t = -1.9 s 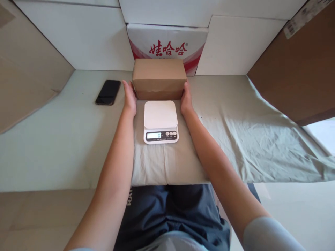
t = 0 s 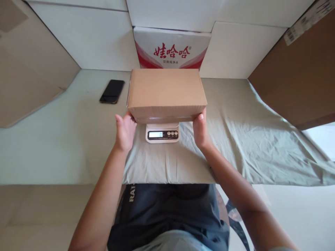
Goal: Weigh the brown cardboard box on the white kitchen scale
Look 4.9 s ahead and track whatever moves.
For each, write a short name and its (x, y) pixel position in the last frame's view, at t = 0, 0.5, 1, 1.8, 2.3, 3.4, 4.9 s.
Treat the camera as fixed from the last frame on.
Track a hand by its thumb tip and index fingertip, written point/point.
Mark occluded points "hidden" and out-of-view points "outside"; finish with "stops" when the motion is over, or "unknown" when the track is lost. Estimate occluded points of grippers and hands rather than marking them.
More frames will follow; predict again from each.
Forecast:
left hand: (112, 111)/(143, 106) (113, 111)/(143, 101) (112, 112)/(141, 103) (112, 112)/(142, 104) (111, 113)/(141, 105) (109, 111)/(134, 98) (113, 111)/(141, 99)

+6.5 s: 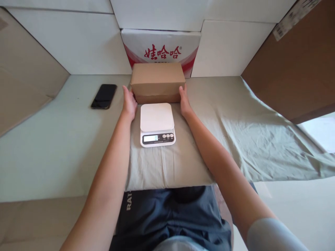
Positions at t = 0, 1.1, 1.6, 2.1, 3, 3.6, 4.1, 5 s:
brown cardboard box: (158, 83) (157, 83) (157, 82) (157, 79) (157, 98) (158, 99) stops
left hand: (120, 79)/(143, 81) (121, 82)/(140, 83) (121, 81)/(140, 83) (120, 75)/(140, 80) (108, 126)/(133, 113) (111, 123)/(136, 110) (112, 121)/(137, 108) (111, 123)/(134, 110)

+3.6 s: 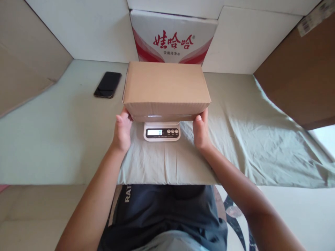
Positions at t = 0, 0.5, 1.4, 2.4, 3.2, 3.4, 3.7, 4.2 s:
left hand: (115, 113)/(141, 102) (117, 111)/(142, 99) (115, 113)/(139, 102) (96, 112)/(128, 94) (112, 110)/(134, 101) (112, 111)/(135, 102) (109, 113)/(135, 103) (116, 110)/(137, 102)
right hand: (197, 118)/(195, 94) (195, 117)/(193, 96) (196, 118)/(195, 95) (204, 112)/(204, 95) (203, 111)/(198, 96) stops

